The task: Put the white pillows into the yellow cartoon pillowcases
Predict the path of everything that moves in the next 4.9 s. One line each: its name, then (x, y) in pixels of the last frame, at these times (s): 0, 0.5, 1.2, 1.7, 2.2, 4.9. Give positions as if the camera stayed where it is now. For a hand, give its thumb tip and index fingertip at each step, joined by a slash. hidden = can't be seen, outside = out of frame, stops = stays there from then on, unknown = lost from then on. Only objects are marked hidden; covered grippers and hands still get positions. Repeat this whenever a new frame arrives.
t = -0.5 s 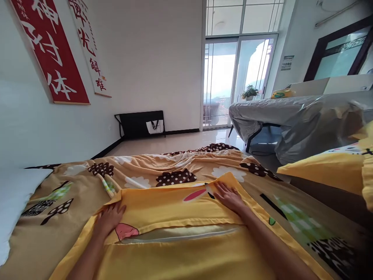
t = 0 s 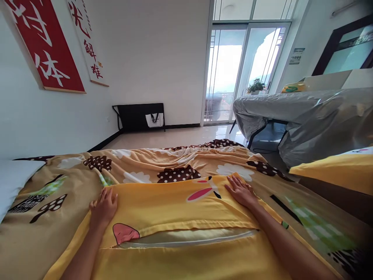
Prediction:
yellow cartoon pillowcase: (184, 247) (173, 243) (179, 244) (186, 237) (182, 244) outside
left hand: (115, 194)/(113, 188) (154, 208)/(157, 197) (138, 196)/(136, 188) (166, 200)/(167, 187) (143, 194)/(139, 186) outside
right hand: (227, 185)/(228, 177) (159, 206)/(155, 198) (206, 186)/(208, 177) (193, 194)/(190, 184) (206, 188)/(207, 178) outside

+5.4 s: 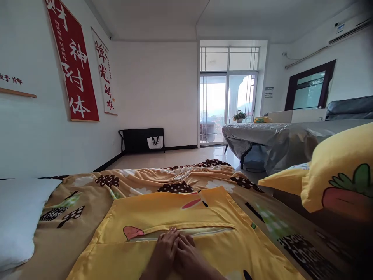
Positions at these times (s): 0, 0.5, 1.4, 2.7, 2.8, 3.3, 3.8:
yellow cartoon pillowcase: (181, 240) (181, 248) (184, 249) (190, 244) stops
left hand: (177, 243)/(181, 234) (176, 243)/(180, 238) (173, 253)/(179, 236) (174, 220)/(173, 212) (175, 220)/(173, 212) (174, 218)/(171, 211) (173, 220)/(170, 213)
right hand: (171, 262)/(164, 246) (174, 266)/(168, 262) (177, 277)/(173, 274) outside outside outside outside

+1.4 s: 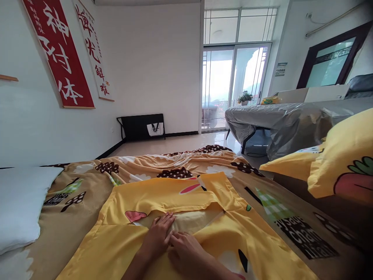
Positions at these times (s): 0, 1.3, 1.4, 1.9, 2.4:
yellow cartoon pillowcase: (181, 229) (188, 223) stops
left hand: (170, 232)/(177, 217) (173, 202)/(172, 195) stops
right hand: (173, 253)/(170, 250) (165, 266)/(170, 263) stops

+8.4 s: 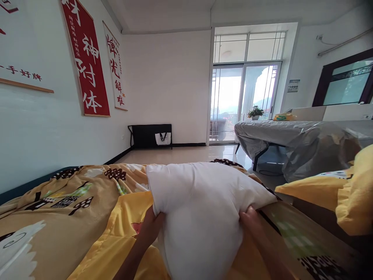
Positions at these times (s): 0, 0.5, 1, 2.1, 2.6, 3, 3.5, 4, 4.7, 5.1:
yellow cartoon pillowcase: (140, 237) (140, 237) (140, 237) (140, 237) (140, 237) (140, 237) (140, 237) (147, 262) (147, 263) (144, 269)
white pillow: (204, 212) (211, 208) (214, 211) (235, 211) (237, 208) (237, 209) (234, 210) (230, 212) (236, 216) (232, 219)
left hand: (163, 213)/(162, 216) (170, 225)/(172, 234) (179, 255)/(161, 196) outside/(216, 246) outside/(228, 262) (200, 268)/(202, 228) (180, 258)/(187, 213) (175, 245)/(182, 213) (173, 245)/(180, 239) (169, 246)/(177, 243)
right hand: (237, 211)/(240, 211) (215, 245)/(203, 243) (211, 269)/(198, 269) unknown

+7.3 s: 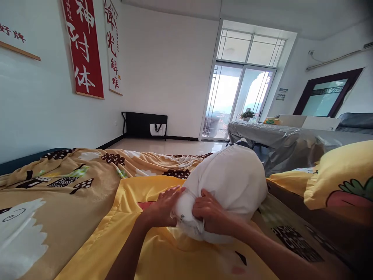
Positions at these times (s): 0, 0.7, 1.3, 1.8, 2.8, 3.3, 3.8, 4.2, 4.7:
yellow cartoon pillowcase: (169, 240) (170, 236) (174, 234) (168, 231) (183, 232) (170, 224) (176, 233) (179, 232) (171, 228)
white pillow: (226, 191) (215, 187) (213, 186) (212, 185) (234, 182) (207, 193) (238, 179) (270, 163) (221, 199)
left hand: (178, 221)/(186, 191) (179, 207)/(181, 200) (175, 204)/(175, 204) (154, 205)/(155, 210) (172, 241)/(178, 244) (165, 210)/(168, 212) (163, 207)/(166, 200) (163, 205)/(165, 199) (150, 201)/(158, 193)
right hand: (200, 217)/(203, 220) (182, 203)/(182, 199) (184, 209)/(177, 195) (184, 193)/(180, 189) (207, 146)/(205, 146) (178, 172)/(177, 170) unknown

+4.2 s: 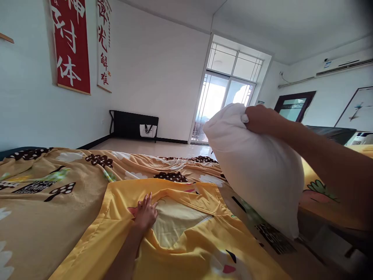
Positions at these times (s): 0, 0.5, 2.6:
yellow cartoon pillowcase: (172, 237) (164, 233) (164, 252)
white pillow: (259, 167) (216, 201) (221, 201)
left hand: (155, 210)/(158, 203) (143, 206)/(150, 197) (146, 199)/(146, 195)
right hand: (242, 124)/(247, 124) (180, 179)/(178, 177) (151, 202)/(152, 198)

